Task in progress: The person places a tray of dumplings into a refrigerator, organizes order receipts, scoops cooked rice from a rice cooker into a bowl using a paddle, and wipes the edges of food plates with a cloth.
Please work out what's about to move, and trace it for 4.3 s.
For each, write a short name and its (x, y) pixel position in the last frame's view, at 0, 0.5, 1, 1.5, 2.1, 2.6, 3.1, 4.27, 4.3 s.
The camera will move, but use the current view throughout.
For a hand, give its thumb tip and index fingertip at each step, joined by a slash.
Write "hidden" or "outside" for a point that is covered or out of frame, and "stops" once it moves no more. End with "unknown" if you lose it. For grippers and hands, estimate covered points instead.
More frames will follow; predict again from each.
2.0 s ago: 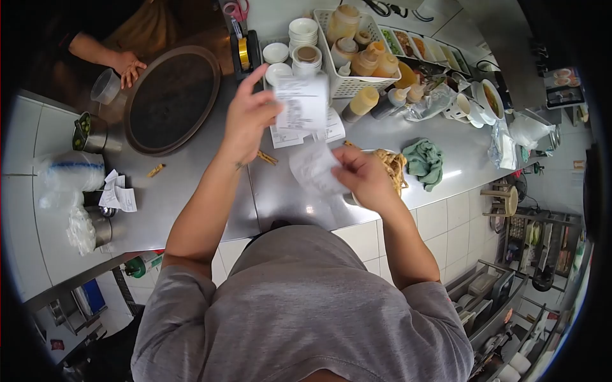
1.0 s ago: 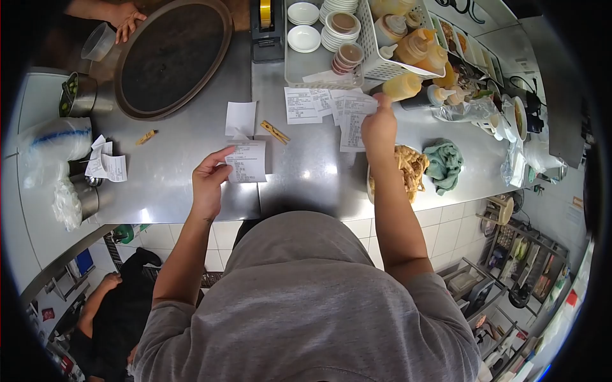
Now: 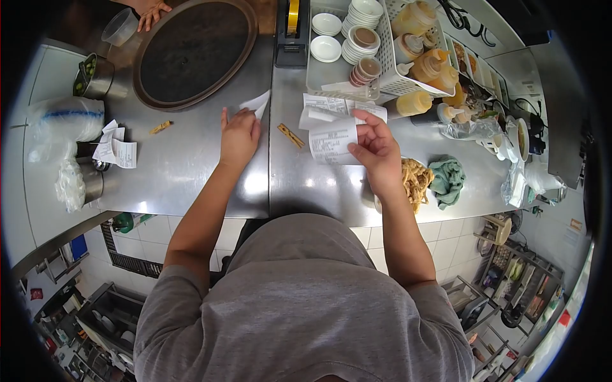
long printed order receipt: (373, 114) (373, 114) (373, 114) (373, 114) (373, 114) (373, 114) hidden (362, 127) (361, 129)
small printed order receipt: (255, 104) (306, 144) (302, 124) (290, 129) (273, 134) (112, 63) (105, 20) (121, 23) (121, 23)
pair of printed order receipts: (334, 141) (323, 156) (325, 165) (351, 131) (344, 136) (220, 124) (212, 63) (192, 179) (197, 181)
left hand: (258, 125)/(259, 112) (288, 131)/(301, 136) (291, 125)/(292, 111) (270, 111)/(278, 112) (268, 140)/(264, 112) (120, 71)/(109, 62) (117, 13)/(107, 13) (188, 191)/(187, 175) (193, 193)/(192, 177)
right hand: (348, 146)/(353, 114) (346, 175)/(332, 156) (346, 171)/(341, 140) (365, 127)/(373, 97) (356, 140)/(368, 105) (226, 117)/(239, 83) (217, 64)/(246, 32) (369, 118)/(388, 111) (372, 117)/(389, 110)

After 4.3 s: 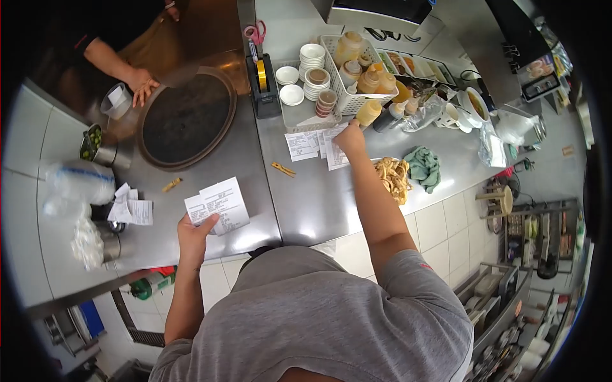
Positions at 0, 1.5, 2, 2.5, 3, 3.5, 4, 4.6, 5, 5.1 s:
pair of printed order receipts: (218, 207) (226, 197) (157, 231) (133, 252) hidden hidden hidden hidden hidden hidden
left hand: (217, 216)/(213, 205) (222, 203)/(222, 189) (157, 242)/(154, 227) (131, 259)/(126, 246) unknown
right hand: (341, 135)/(352, 125) (347, 18)/outside unknown

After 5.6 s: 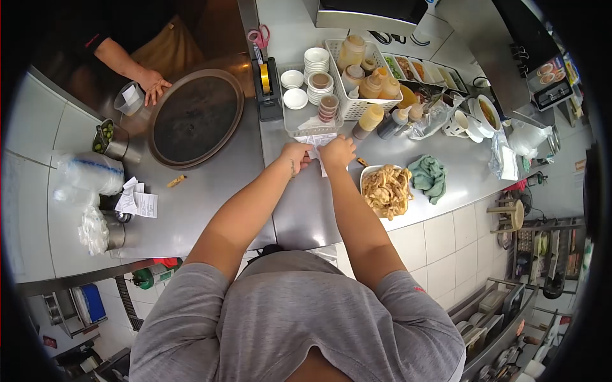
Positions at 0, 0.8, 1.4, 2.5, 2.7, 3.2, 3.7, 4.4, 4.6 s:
long printed order receipt: (324, 153) (322, 168) (303, 160) (314, 161) (332, 154) hidden hidden hidden hidden
bunch of printed order receipts: (310, 144) (297, 149) (259, 151) (247, 154) (244, 153) hidden hidden hidden hidden
left hand: (312, 146)/(310, 147) (278, 150)/(287, 149) (241, 142)/(250, 139) (241, 144)/(243, 133) (234, 142)/(237, 130) unknown
right hand: (326, 147)/(341, 139) (322, 156)/(327, 147) (309, 161)/(315, 145) (319, 149)/(323, 142) (336, 144)/(337, 135) unknown

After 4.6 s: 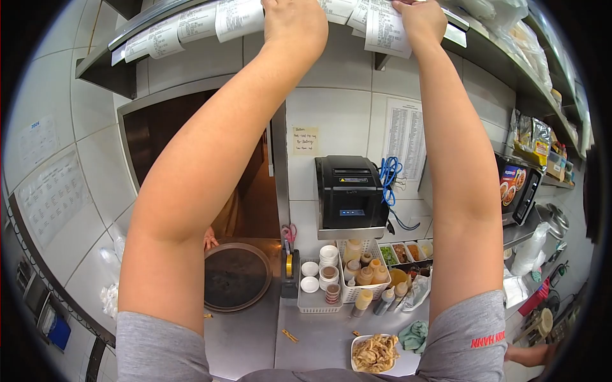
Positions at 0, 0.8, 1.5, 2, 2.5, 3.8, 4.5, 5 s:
left hand: (306, 13)/outside (341, 235)/(372, 209) (349, 375)/(350, 368) (441, 374)/(439, 371) (481, 333)/(478, 324) (549, 294)/(547, 293) (553, 222)/(552, 216) (539, 211)/(534, 209)
right hand: (396, 2)/(416, 7) (474, 124)/(478, 117) outside outside outside (545, 319)/(544, 318) (561, 277)/(559, 278) (564, 231)/(562, 230)

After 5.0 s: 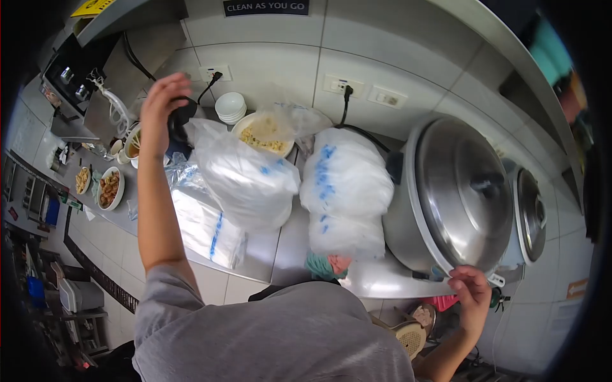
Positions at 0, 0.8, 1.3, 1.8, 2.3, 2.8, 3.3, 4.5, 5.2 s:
small white bowl: (229, 104) (223, 83) (232, 100) (453, 292) (493, 282) (504, 260) (510, 256) (420, 200) (456, 200)
large steel rice cooker lid: (464, 194) (460, 193) (520, 205) (524, 213) (519, 212) (523, 204) (524, 199) stops
white plastic rice paddle: (490, 274) (490, 274) (490, 274) (490, 274) (490, 274) (490, 274) (490, 274) (525, 227) (518, 207)
left hand: (178, 89)/(185, 80) (220, 88)/(219, 88) (207, 122)/(220, 107) (464, 329)/(443, 273) (502, 313)/(490, 261) (514, 285)/(503, 244) (516, 285)/(505, 237) (409, 201)/(415, 175) (463, 214)/(431, 173)
right hand: (456, 283)/(458, 269) (494, 183)/(493, 176) (551, 197)/(551, 191) (545, 205)/(545, 200) (540, 219)/(542, 210) (541, 214)/(542, 203) (504, 271)/(505, 269) (529, 243)/(529, 235) (459, 235)/(458, 235)

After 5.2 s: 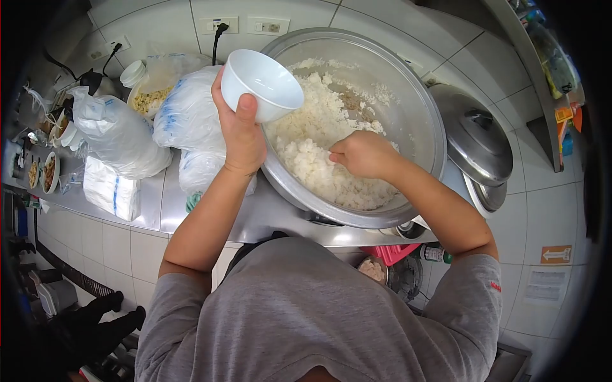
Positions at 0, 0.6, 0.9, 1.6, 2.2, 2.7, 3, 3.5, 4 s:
small white bowl: (261, 86) (334, 96) (290, 85) (291, 92) (342, 113) (331, 121) (337, 126) (335, 130) (324, 116)
white plastic rice paddle: (435, 114) (387, 63) (347, 129) (351, 181) (397, 88) (373, 108) (393, 94) (411, 87) (473, 139)
left hand: (245, 94)/(232, 67) (300, 67)/(336, 77) (250, 67)/(294, 65) (278, 74)/(281, 64) (313, 79)/(343, 93) (304, 83)/(344, 104) (303, 86)/(352, 109) (309, 83)/(345, 104) (291, 82)/(334, 97)
right hand: (340, 157)/(343, 158) (410, 124)/(411, 88) (378, 138)/(371, 122) (379, 175)/(384, 182) (412, 131)/(405, 103) (401, 156)/(393, 127) (403, 150)/(400, 122) (412, 141)/(412, 118) (455, 186)/(464, 166)

